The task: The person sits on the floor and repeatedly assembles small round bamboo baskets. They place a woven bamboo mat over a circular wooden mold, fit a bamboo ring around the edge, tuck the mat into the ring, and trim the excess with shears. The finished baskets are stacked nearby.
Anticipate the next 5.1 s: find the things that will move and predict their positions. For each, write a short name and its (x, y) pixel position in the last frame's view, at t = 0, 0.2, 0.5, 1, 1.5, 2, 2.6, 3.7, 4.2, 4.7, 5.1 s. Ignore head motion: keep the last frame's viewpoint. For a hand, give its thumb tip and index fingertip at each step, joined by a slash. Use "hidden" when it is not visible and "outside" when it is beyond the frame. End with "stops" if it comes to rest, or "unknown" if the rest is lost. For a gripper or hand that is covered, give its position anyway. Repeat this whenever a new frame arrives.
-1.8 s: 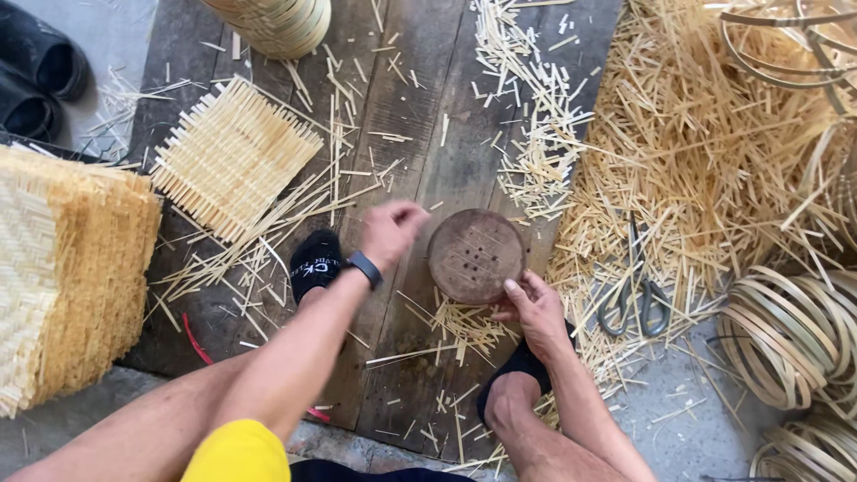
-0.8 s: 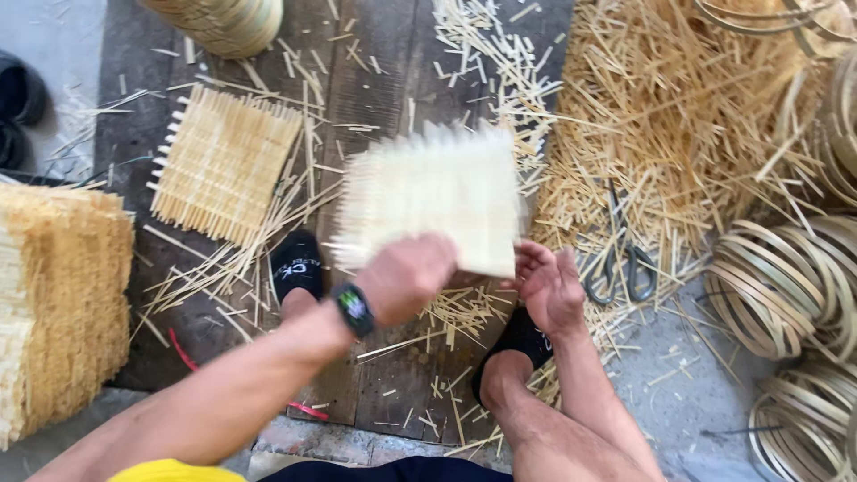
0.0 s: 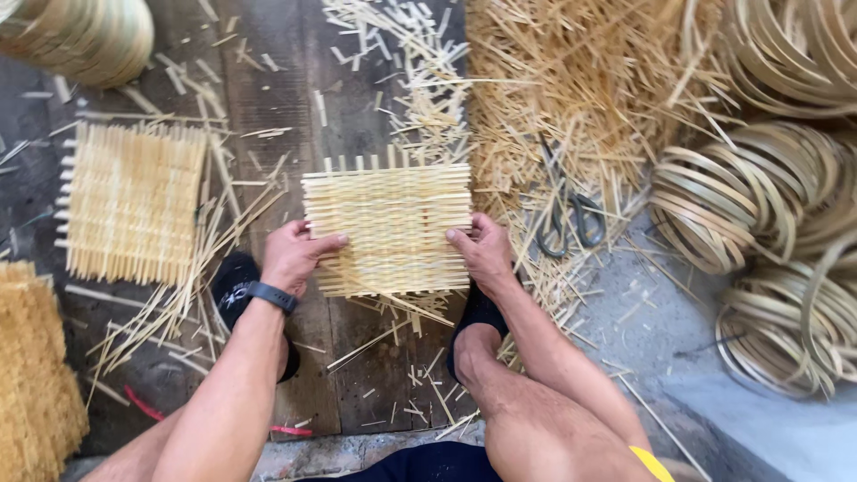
thin bamboo ring: hidden hidden hidden hidden (653, 269) (604, 295) (651, 261) (486, 436) (425, 294) (424, 323) (413, 298)
bunch of small bamboo rings: hidden hidden (696, 211) (696, 211) (673, 238) (648, 234) (651, 256) stops
left hand: (339, 241)/(324, 225) (325, 232)/(314, 215) (249, 202)/(233, 190) (227, 198)/(213, 192) (233, 201)/(219, 191) (234, 206)/(224, 199) (511, 275)/(512, 240) (377, 262)/(400, 346) (315, 243)/(339, 267) (385, 251)/(362, 277) (352, 235)/(342, 270)
right hand: (444, 232)/(448, 220) (480, 219)/(493, 204) (793, 291)/(816, 294) (688, 256)/(757, 250) (702, 286)/(713, 279) (624, 330)/(620, 333) (729, 285)/(705, 266) (449, 352)/(429, 349) (548, 267)/(502, 282) (484, 254)/(516, 297) (487, 241)/(501, 281)

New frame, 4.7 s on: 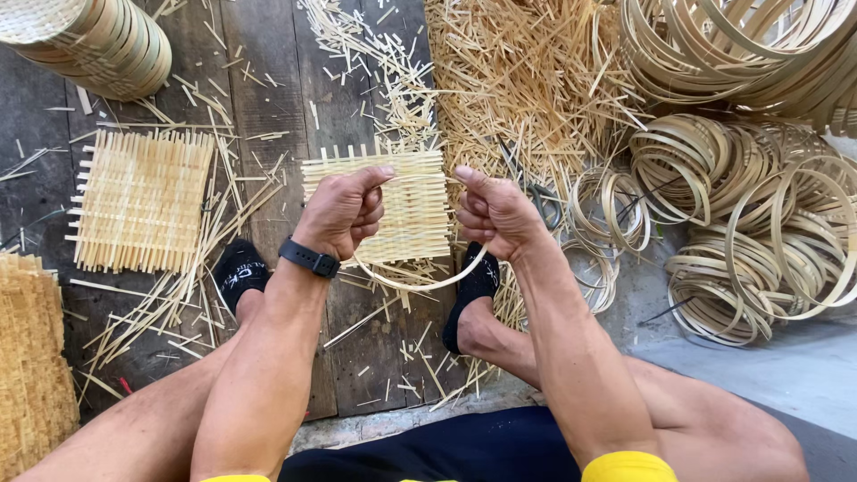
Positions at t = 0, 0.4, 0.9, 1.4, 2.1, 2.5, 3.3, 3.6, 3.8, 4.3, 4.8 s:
woven bamboo mat: (386, 208) (386, 208) (386, 208) (386, 208) (386, 208) (386, 208) (378, 166) (364, 190) (365, 188) (371, 190) (369, 200)
thin bamboo ring: (418, 230) (407, 216) (382, 194) (375, 210) (372, 208) (371, 206) (375, 186) (368, 192) (369, 192) (374, 195) (372, 204)
left hand: (384, 168)/(366, 189) (355, 161)/(347, 191) (332, 183)/(324, 173) (329, 209)/(326, 199) (330, 211)/(325, 203) (326, 208)/(322, 200) (355, 150)/(359, 152) (355, 148)/(354, 154) (355, 144)/(352, 155) (365, 146)/(362, 146) (361, 147)/(354, 157)
right hand: (464, 166)/(491, 204) (464, 162)/(478, 197) (433, 188)/(435, 183) (418, 199)/(420, 192) (416, 198)/(418, 190) (415, 193)/(418, 188) (368, 239)/(355, 189) (369, 150)/(363, 144) (369, 149)/(366, 147) (374, 149)/(387, 169) (370, 144)/(386, 163)

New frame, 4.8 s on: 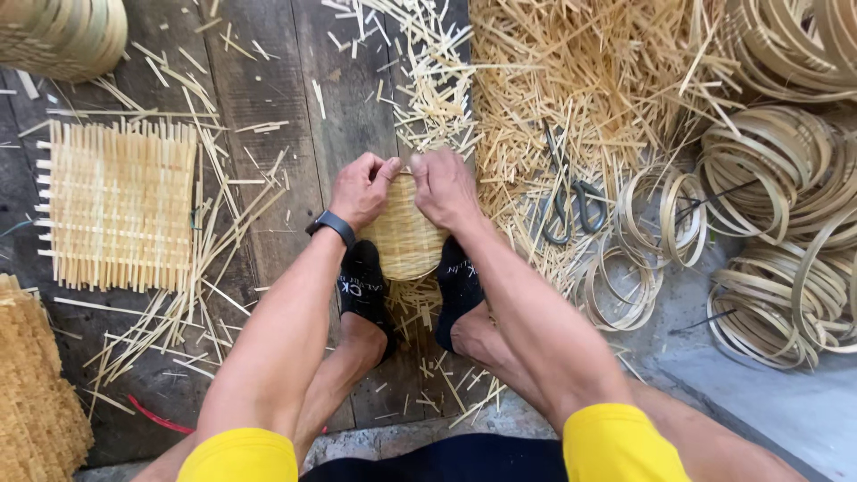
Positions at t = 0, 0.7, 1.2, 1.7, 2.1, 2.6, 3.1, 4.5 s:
round wooden mold: hidden hidden hidden (430, 232) (434, 194) (446, 201) (448, 207) (442, 219)
woven bamboo mat: (406, 228) (408, 230) (461, 208) (425, 218) (431, 177) (438, 191) (443, 201) (437, 207)
thin bamboo ring: (406, 225) (408, 230) (464, 216) (431, 233) (437, 190) (447, 199) (449, 205) (442, 219)
metal shears: (568, 191) (568, 191) (568, 191) (545, 192) (542, 224) (527, 236) (543, 229) (509, 209)
left hand: (398, 158)/(386, 165) (359, 203)/(359, 205) (451, 227)/(455, 215) (440, 278)/(417, 227) (446, 229)/(436, 167) (463, 227)/(417, 176) (465, 233)/(417, 181) (457, 249)/(456, 190)
right hand: (409, 155)/(423, 171) (362, 187)/(393, 183) (655, 243)/(660, 237) (555, 221)/(571, 200) (532, 245)/(546, 238) (520, 259)/(549, 233) (556, 250)/(565, 255) (521, 223)/(547, 208)

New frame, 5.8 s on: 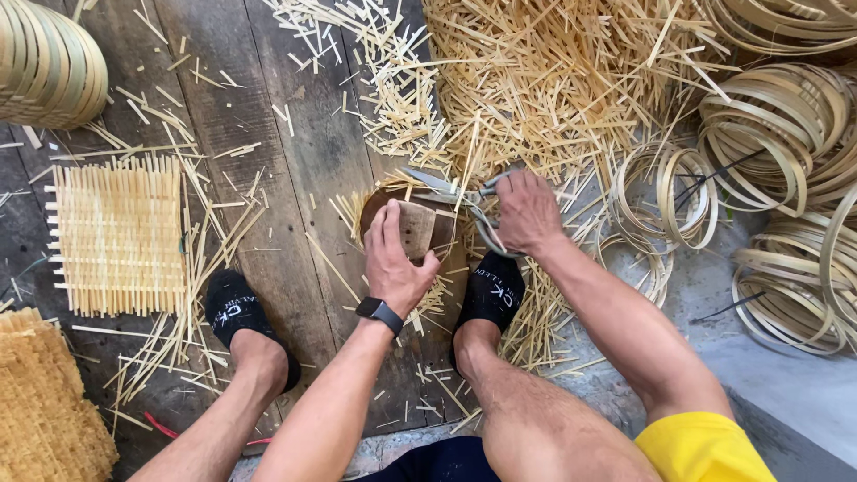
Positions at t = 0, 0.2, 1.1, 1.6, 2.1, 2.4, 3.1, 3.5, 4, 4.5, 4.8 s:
round wooden mold: (408, 225) (405, 226) (400, 230) (407, 233) (398, 232) (392, 230) (425, 258) (430, 259) (422, 273) (417, 264) (422, 271)
thin bamboo ring: (408, 225) (405, 224) (400, 228) (407, 231) (398, 231) (392, 230) (420, 232) (430, 231) (421, 249) (415, 236) (421, 248)
metal shears: (469, 201) (487, 202) (474, 197) (470, 197) (470, 197) (479, 199) (544, 195) stops
left hand: (427, 253)/(389, 199) (420, 259)/(397, 198) (429, 259)/(393, 203) (414, 271)/(421, 209) (422, 259)/(386, 197) (409, 264)/(392, 194) (396, 237)/(396, 222) (414, 238)/(415, 220) (407, 264)/(407, 236) (384, 249)/(382, 225) (414, 260)/(411, 236)
right hand: (505, 213)/(520, 194) (505, 207)/(516, 198) (502, 207)/(518, 191) (499, 206)/(518, 193) (504, 205)/(517, 194) (506, 196)/(521, 206) (477, 250)/(479, 208) (439, 241)/(434, 210) (450, 246)/(434, 226) (443, 241)/(434, 216) (444, 251)/(430, 223)

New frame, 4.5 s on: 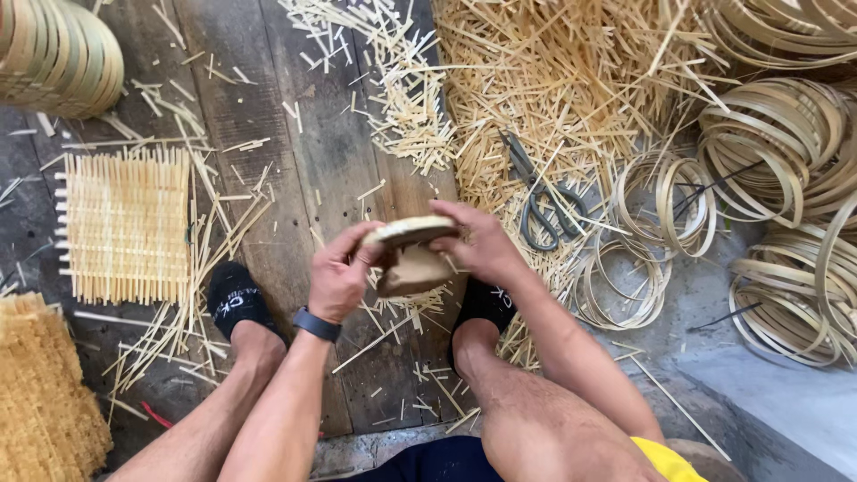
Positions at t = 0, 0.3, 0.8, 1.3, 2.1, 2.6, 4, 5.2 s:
round wooden mold: (414, 258) (418, 264) (408, 261) (414, 257) (392, 255) (367, 231) hidden (448, 234)
woven bamboo mat: hidden hidden hidden hidden hidden hidden (409, 232) (378, 231)
thin bamboo ring: (412, 230) (418, 242) (403, 235) (409, 231) (379, 234) (351, 215) (409, 232) (378, 231)
left hand: (382, 242)/(380, 218) (410, 253)/(408, 229) (379, 246)/(379, 227) (399, 240)/(400, 223) (369, 252)/(369, 222) (357, 213)/(327, 182) (403, 217)/(360, 187) (329, 195)/(346, 223)
right hand: (440, 236)/(431, 211) (441, 246)/(427, 218) (433, 239)/(422, 210) (430, 237)/(415, 219) (406, 224)/(397, 210) (395, 242)/(408, 186) (413, 236)/(420, 192) (451, 248)/(454, 210)

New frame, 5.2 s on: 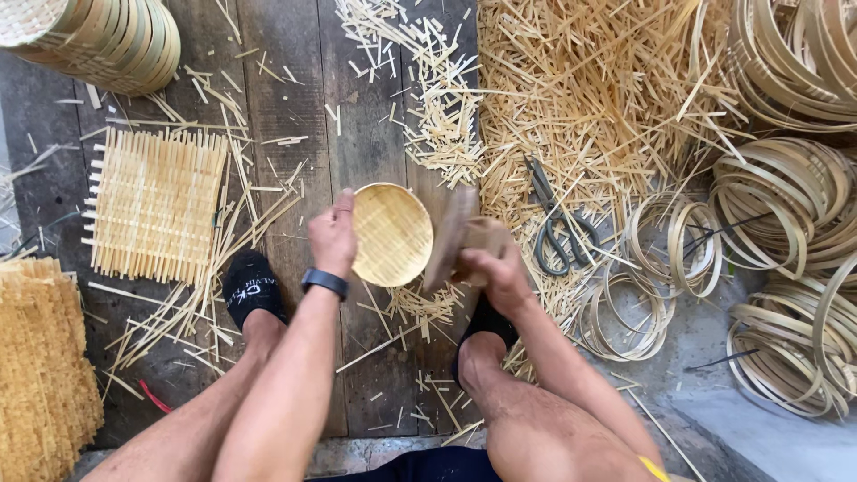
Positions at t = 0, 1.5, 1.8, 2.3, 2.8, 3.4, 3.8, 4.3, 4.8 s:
round wooden mold: (462, 244) (517, 220) (400, 225) (392, 221) (392, 221) hidden hidden hidden hidden
woven bamboo mat: (158, 204) (158, 204) (158, 204) (124, 189) (50, 168) (403, 221) (402, 217) (420, 216) (420, 216)
thin bamboo ring: hidden hidden hidden hidden hidden hidden hidden (698, 221) (739, 276)
left hand: (347, 193)/(358, 222) (426, 225)/(436, 230) (357, 216)/(353, 202) (185, 225)/(133, 210) (54, 202)/(43, 194) (367, 247)/(337, 212) (355, 230)/(348, 219) (304, 197)/(275, 184) (479, 208)/(472, 178)
right hand: (466, 257)/(470, 222) (518, 228)/(531, 196) (435, 221)/(429, 214) (456, 249)/(453, 245) (459, 243)/(453, 240) (444, 228)/(447, 211) (448, 222)/(453, 212) (683, 246)/(687, 241) outside/(817, 302)

